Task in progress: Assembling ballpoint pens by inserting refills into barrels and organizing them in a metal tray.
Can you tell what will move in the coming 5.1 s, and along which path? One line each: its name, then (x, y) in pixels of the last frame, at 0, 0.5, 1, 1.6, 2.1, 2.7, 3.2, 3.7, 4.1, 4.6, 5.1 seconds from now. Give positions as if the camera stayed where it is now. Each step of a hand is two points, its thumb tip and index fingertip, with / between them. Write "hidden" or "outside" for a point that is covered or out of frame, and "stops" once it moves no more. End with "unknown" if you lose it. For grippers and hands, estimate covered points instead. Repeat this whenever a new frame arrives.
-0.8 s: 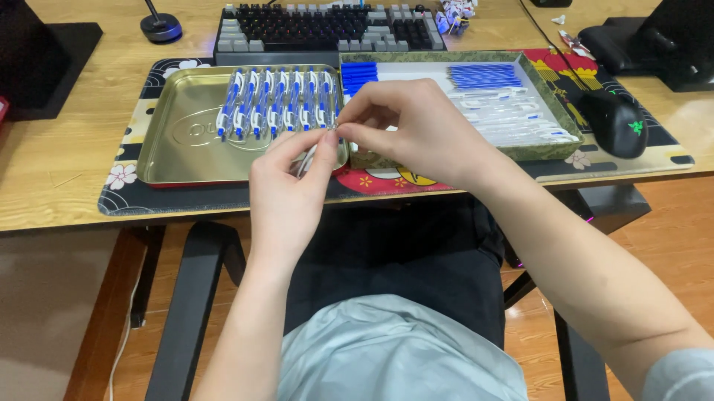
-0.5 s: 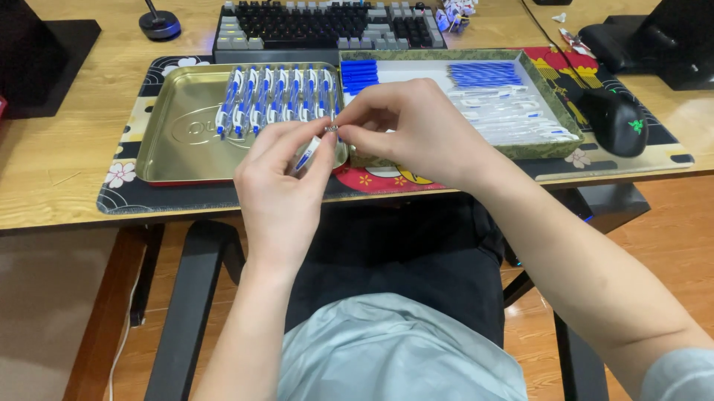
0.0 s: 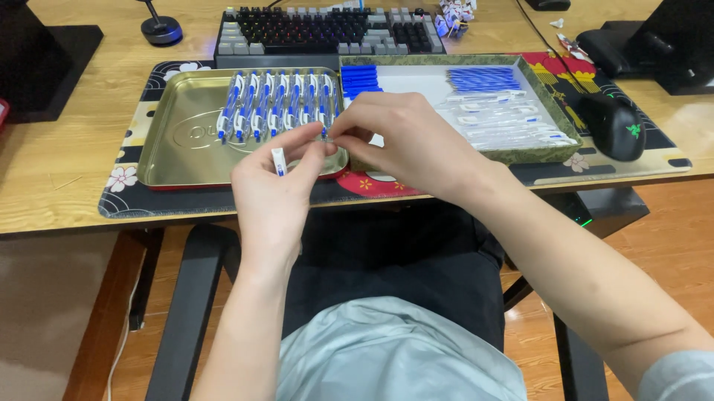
clear pen barrel with white clip: (281, 167) (292, 168) (284, 167) (286, 168) (293, 169) (296, 171) (308, 205) (313, 208) (327, 190) (344, 168) (341, 170)
small metal spring: (327, 139) (327, 138) (327, 136) hidden hidden hidden hidden (339, 141) (355, 137) hidden hidden
left hand: (324, 146)/(324, 126) (339, 147)/(340, 132) (322, 143)/(328, 133) (321, 137)/(329, 133) (327, 140)/(335, 135) (329, 145)/(340, 142) (321, 131)/(347, 149) (322, 131)/(341, 170) (353, 151)/(369, 141) (367, 157)/(381, 154) (365, 157)/(383, 151)
right hand: (334, 144)/(333, 142) (336, 139)/(323, 137) (349, 141)/(334, 135) (385, 142)/(378, 138) (363, 149)/(356, 143) (358, 143)/(350, 124) (337, 131)/(331, 138) (346, 143)/(342, 139) (362, 137)/(362, 139) (361, 152)/(356, 150) (431, 71)/(434, 76)

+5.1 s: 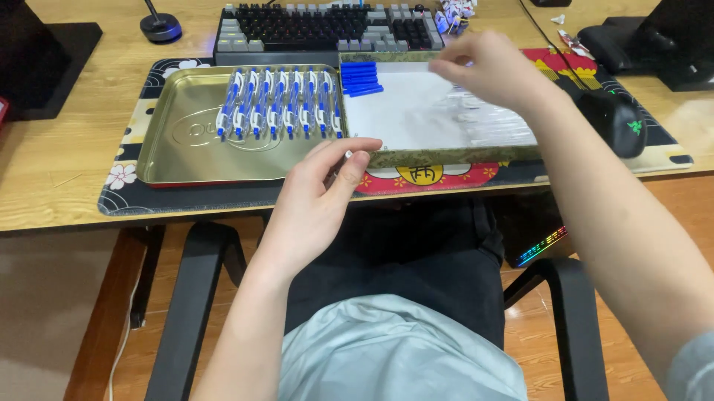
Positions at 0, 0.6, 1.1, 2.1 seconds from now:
clear pen barrel with white clip: (339, 166) (336, 167) (331, 166) (320, 164)
blue pen refill: hidden hidden (475, 45) (377, 138)
left hand: (364, 153)/(382, 147) (360, 154)/(378, 151) (338, 144)/(352, 132) (348, 151)/(352, 147)
right hand: (430, 67)/(434, 71) (485, 74)/(489, 82) (461, 43)/(451, 42) (392, 140)/(392, 143)

